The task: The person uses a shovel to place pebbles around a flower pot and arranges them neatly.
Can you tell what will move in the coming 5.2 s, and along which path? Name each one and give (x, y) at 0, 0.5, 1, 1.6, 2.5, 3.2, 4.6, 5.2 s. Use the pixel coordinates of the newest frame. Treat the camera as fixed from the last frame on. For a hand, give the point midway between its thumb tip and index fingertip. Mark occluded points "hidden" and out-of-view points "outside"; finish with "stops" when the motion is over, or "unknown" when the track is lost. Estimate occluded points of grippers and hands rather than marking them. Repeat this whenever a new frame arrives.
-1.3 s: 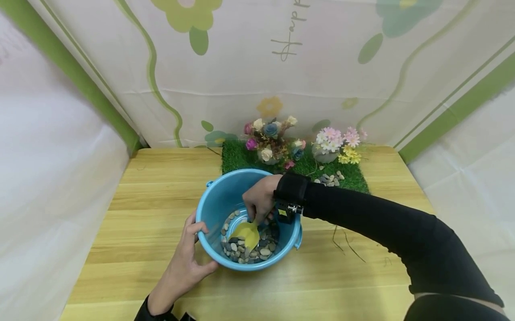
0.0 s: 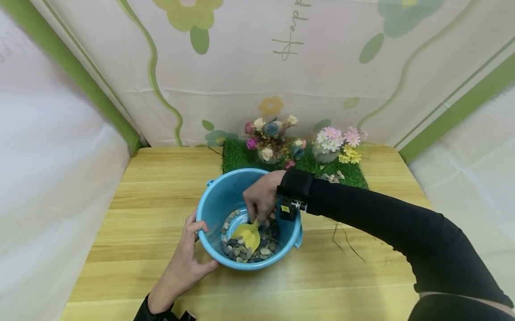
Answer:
yellow toy shovel: (253, 228) (252, 229) (253, 227) (258, 222) (266, 217) (270, 201) (292, 165) (289, 178)
scoopful of pebbles: hidden hidden hidden (240, 242) (242, 239) (244, 216) (269, 161) (267, 169)
right hand: (262, 225) (258, 227) (259, 224) (261, 220) (271, 212) (278, 196) (300, 165) (295, 177)

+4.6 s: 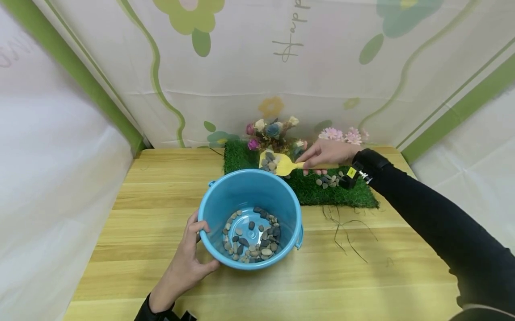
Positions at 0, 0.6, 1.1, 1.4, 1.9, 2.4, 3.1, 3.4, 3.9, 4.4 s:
yellow toy shovel: (293, 166) (290, 178) (292, 178) (291, 178) (289, 177) (292, 177) (315, 184) (322, 189) (320, 205) (318, 206)
scoopful of pebbles: (270, 161) (268, 170) hidden hidden hidden hidden (285, 174) stops
right hand: (301, 166) (296, 178) (296, 179) (294, 180) (291, 181) (297, 177) (320, 185) (328, 191) (326, 209) (328, 223)

